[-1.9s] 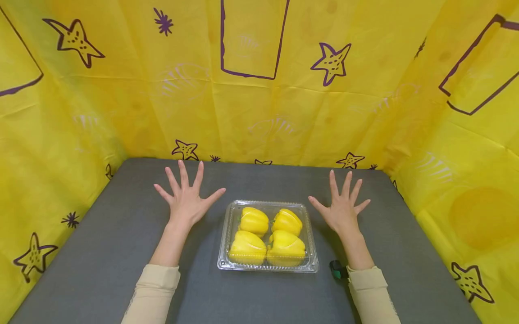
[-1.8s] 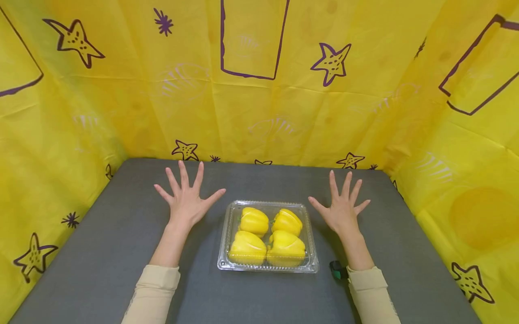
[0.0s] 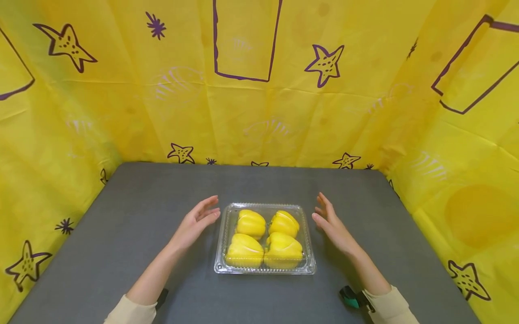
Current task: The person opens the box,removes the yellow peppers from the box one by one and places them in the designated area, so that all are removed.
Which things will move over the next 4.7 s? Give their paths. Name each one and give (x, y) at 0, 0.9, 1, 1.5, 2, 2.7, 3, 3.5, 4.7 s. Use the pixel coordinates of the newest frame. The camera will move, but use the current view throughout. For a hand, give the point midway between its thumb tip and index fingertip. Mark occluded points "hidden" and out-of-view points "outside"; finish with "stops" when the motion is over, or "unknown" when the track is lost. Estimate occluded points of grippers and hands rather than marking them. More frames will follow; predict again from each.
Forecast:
left hand: (214, 206) (223, 233) (224, 235) (225, 242) (227, 245) stops
right hand: (314, 204) (303, 230) (303, 234) (301, 244) unknown

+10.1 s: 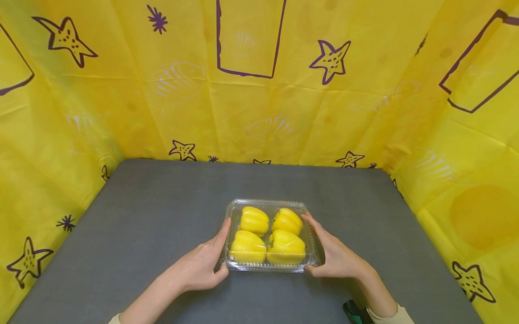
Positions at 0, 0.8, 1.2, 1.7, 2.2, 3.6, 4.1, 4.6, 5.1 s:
right hand: (303, 243) (303, 245) (302, 245) (303, 245) (305, 246) (308, 224) (309, 213) (308, 205) (309, 198)

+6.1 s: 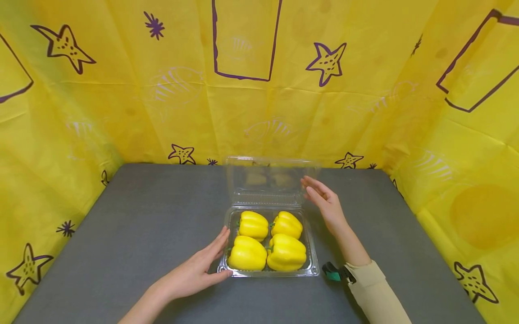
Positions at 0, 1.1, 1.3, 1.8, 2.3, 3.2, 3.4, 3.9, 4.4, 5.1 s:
right hand: (304, 184) (301, 183) (300, 184) (299, 188) (299, 192) (300, 195) (304, 196) (307, 203) (300, 214) (286, 245)

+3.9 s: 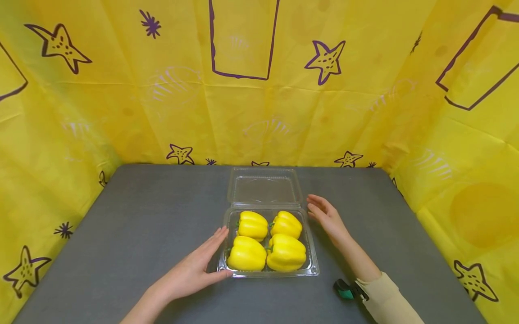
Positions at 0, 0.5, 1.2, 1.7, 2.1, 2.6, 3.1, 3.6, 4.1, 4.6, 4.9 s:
right hand: (307, 202) (299, 214) (286, 245) (283, 251) stops

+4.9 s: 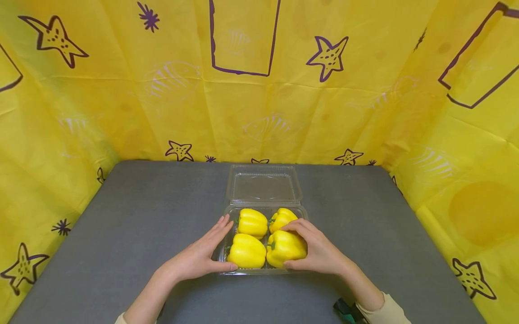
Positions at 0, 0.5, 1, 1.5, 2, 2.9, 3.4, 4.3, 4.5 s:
yellow bell pepper: (287, 249) (287, 248) (287, 248) (286, 246) (287, 241) (295, 229) (306, 221) (318, 217) (321, 217)
right hand: (280, 250) (280, 249) (281, 248) (283, 245) (286, 239) (296, 224) (309, 216) (323, 211) (326, 211)

